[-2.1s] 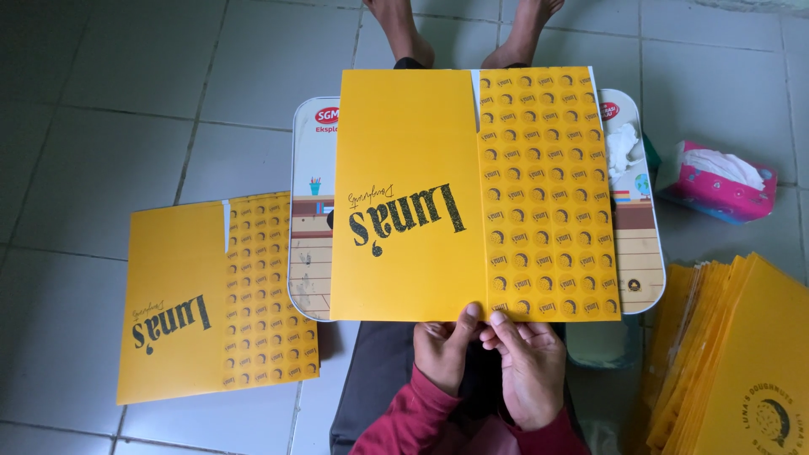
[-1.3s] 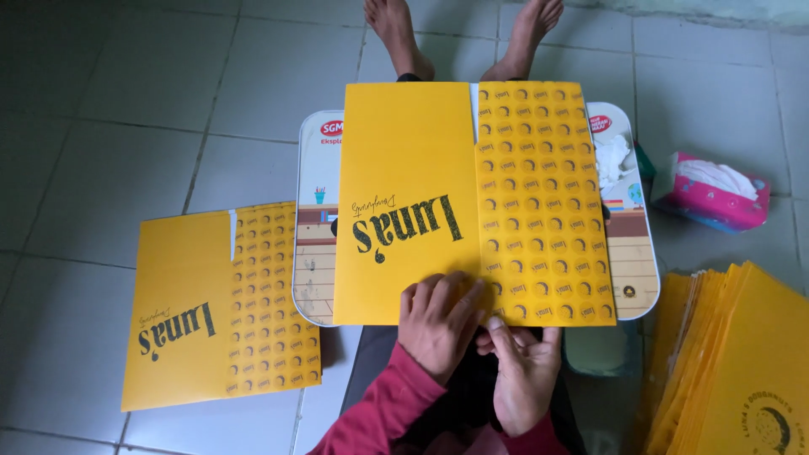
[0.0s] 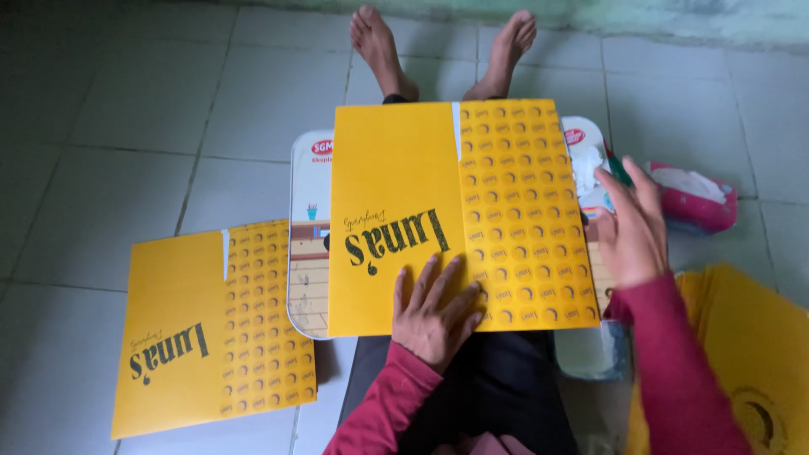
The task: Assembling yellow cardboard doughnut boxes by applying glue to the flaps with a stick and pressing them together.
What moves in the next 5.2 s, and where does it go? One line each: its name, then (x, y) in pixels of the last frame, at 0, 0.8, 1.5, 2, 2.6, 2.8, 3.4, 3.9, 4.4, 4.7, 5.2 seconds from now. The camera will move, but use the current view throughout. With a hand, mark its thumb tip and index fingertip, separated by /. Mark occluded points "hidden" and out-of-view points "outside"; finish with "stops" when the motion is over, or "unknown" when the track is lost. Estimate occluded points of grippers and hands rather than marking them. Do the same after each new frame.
crumpled white tissue: (588, 173) (485, 193) (479, 193) (460, 173) (460, 169) (466, 218) (472, 254) (471, 273) (472, 306) (466, 280) (479, 289)
left hand: (483, 313)/(476, 282) (481, 328)/(472, 287) (479, 327)/(471, 280) (478, 322)/(472, 279) (477, 319)/(470, 273) (480, 320)/(468, 261) (477, 318)/(466, 234) (481, 318)/(459, 229) (470, 324)/(469, 246) (466, 319)/(465, 249) (465, 294)/(468, 247)
right hand: (609, 218)/(600, 173) (513, 194)/(477, 172) (504, 179)/(470, 184) (471, 178)/(457, 176) (469, 175)/(457, 179) (476, 227)/(466, 235) (480, 254)/(459, 207) (479, 270)/(456, 225) (482, 311)/(467, 265) (476, 283)/(464, 242) (487, 296)/(483, 269)

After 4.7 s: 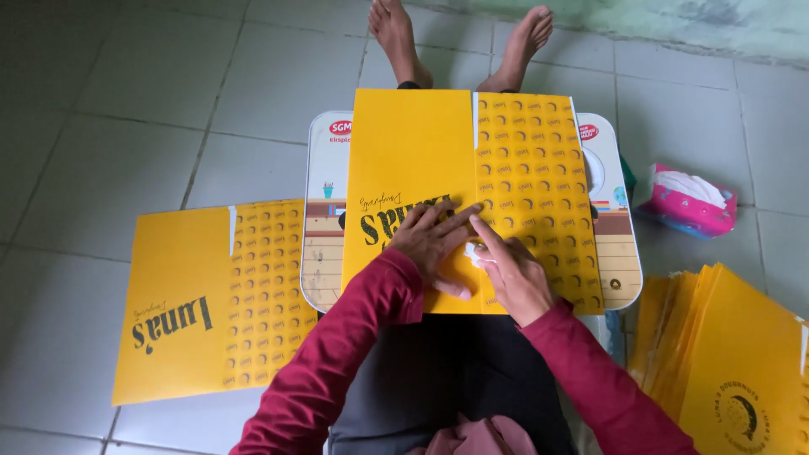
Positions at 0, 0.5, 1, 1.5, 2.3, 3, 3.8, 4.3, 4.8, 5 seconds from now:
yellow Luna's doughnut box: (470, 200) (469, 199) (470, 200) (466, 200) (465, 202) (470, 183) stops
crumpled white tissue: (477, 255) (489, 265) (482, 258) (481, 239) (498, 241) (512, 272) (509, 272) (508, 278) stops
left hand: (472, 296)/(475, 229) (472, 273)/(478, 227) (468, 244)/(474, 231) (460, 235)/(470, 227) (475, 257)/(474, 223) (487, 259)/(477, 205) (488, 271)/(481, 204) stops
right hand: (485, 262)/(475, 220) (496, 274)/(493, 247) (484, 263)/(481, 233) (489, 248)/(483, 216) (510, 258)/(491, 247) (506, 298)/(493, 281) (510, 288)/(490, 281) (523, 289)/(502, 283) (523, 293)/(502, 289) (522, 296)/(500, 292)

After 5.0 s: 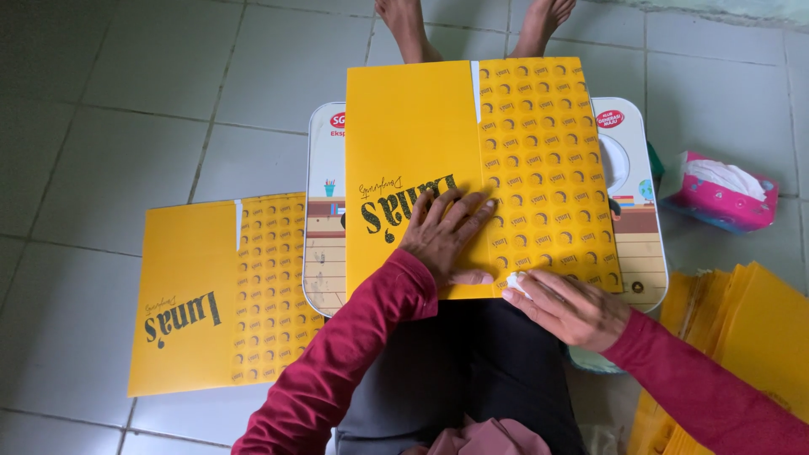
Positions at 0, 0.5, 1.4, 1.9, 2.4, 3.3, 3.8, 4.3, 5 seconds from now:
yellow Luna's doughnut box: (478, 177) (477, 176) (473, 176) (470, 182) (470, 180) (465, 183) stops
crumpled white tissue: (517, 282) (518, 279) (484, 263) (477, 198) (472, 149) hidden hidden hidden hidden
left hand: (495, 277)/(492, 203) (497, 277)/(489, 209) (488, 284)/(487, 196) (488, 286)/(479, 192) (486, 287)/(467, 200) (484, 286)/(470, 187) (485, 287)/(468, 189) (483, 300)/(478, 204) (482, 306)/(478, 205)
right hand: (530, 299)/(507, 294) (527, 294)/(501, 285) (496, 262)/(471, 253) (486, 250)/(473, 247) (483, 151)/(469, 148) (488, 228)/(472, 216) (478, 186)/(466, 193) (490, 245)/(469, 248) (496, 231)/(476, 230)

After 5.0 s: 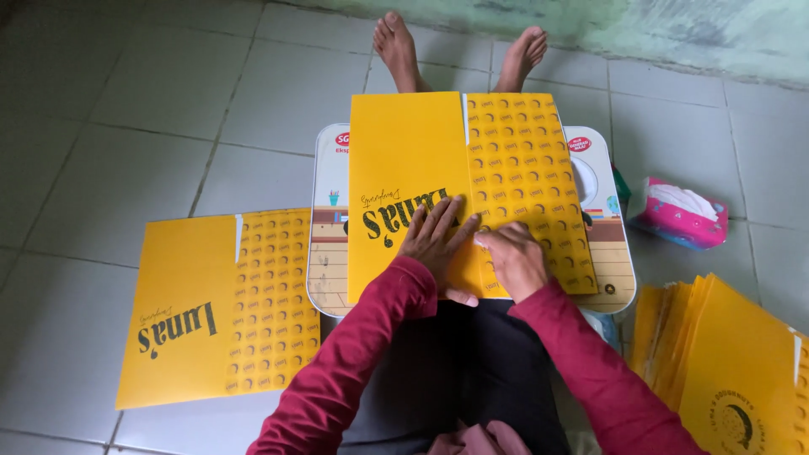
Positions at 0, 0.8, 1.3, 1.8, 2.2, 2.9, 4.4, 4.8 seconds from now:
yellow Luna's doughnut box: (464, 195) (463, 194) (462, 196) (462, 200) (471, 199) (462, 199) (462, 198) (348, 234)
crumpled white tissue: hidden (477, 285) (475, 167) (473, 170) (472, 174) (606, 191) (544, 154) (544, 154)
left hand: (479, 308)/(476, 214) (479, 307)/(476, 213) (477, 312)/(465, 208) (478, 309)/(461, 206) (473, 310)/(457, 206) (472, 304)/(466, 243) (351, 266)/(344, 230) (221, 330)/(201, 287)
right hand: (493, 238)/(474, 236) (488, 289)/(470, 289) (490, 164)/(473, 170) (481, 252)/(462, 255) (483, 263)/(465, 265) (590, 196)/(594, 187) (591, 252)/(597, 244) (530, 267)/(520, 231)

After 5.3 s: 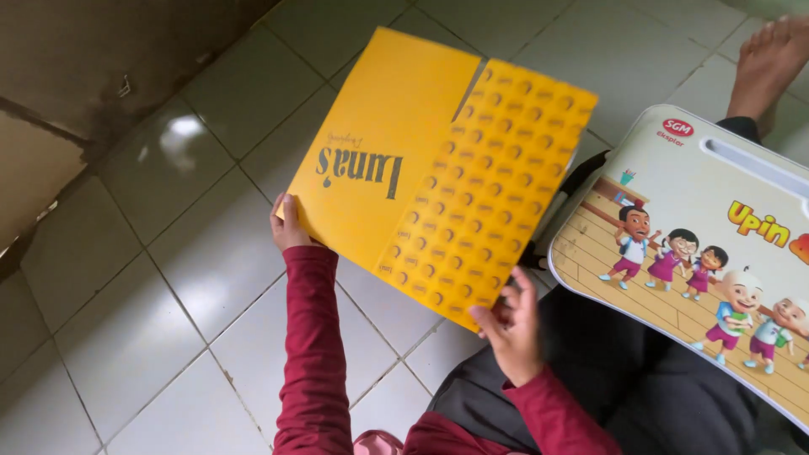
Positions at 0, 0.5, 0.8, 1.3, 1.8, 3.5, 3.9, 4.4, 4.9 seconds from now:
yellow Luna's doughnut box: (436, 171) (433, 204) (434, 202) (440, 193) stops
yellow Luna's doughnut box: outside outside outside outside outside outside outside (753, 210) outside
left hand: (289, 201)/(286, 195) (335, 207)/(320, 198) (333, 206)/(327, 200) (325, 204)/(318, 199) (616, 319)/(628, 367) outside (567, 237)/(565, 194) (624, 320)/(657, 259) (642, 290)/(654, 275)
right hand: (474, 313)/(509, 267) (465, 297)/(484, 274) (462, 285)/(490, 257) (478, 283)/(503, 256) (671, 409)/(667, 386) outside outside (683, 349)/(711, 314) (718, 354)/(736, 337)

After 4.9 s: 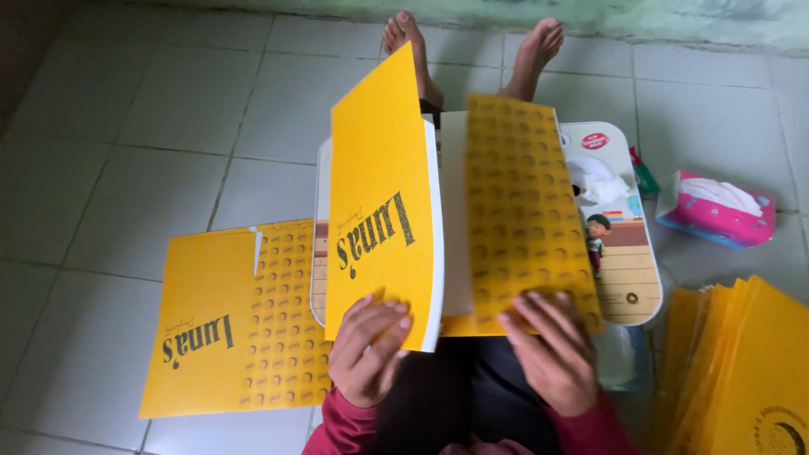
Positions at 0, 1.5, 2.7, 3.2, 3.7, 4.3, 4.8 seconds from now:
yellow Luna's doughnut box: (455, 221) (447, 208) (461, 234) (459, 236) (458, 237) (461, 247) (467, 255)
thin blue-tipped glue stick: hidden (646, 346) (613, 334) (631, 343) (629, 344) (510, 256) (488, 208)
left hand: (415, 339)/(414, 320) (410, 346)/(417, 322) (423, 343)/(425, 331) (423, 344)/(430, 326) (433, 342)/(434, 325) (450, 351)/(450, 333) (455, 360)/(452, 337)
right hand: (511, 331)/(506, 316) (661, 360)/(666, 347) (626, 344)/(625, 341) (643, 340)/(637, 346) (667, 348)/(660, 349) (554, 250)/(549, 249) (507, 197)/(510, 200)

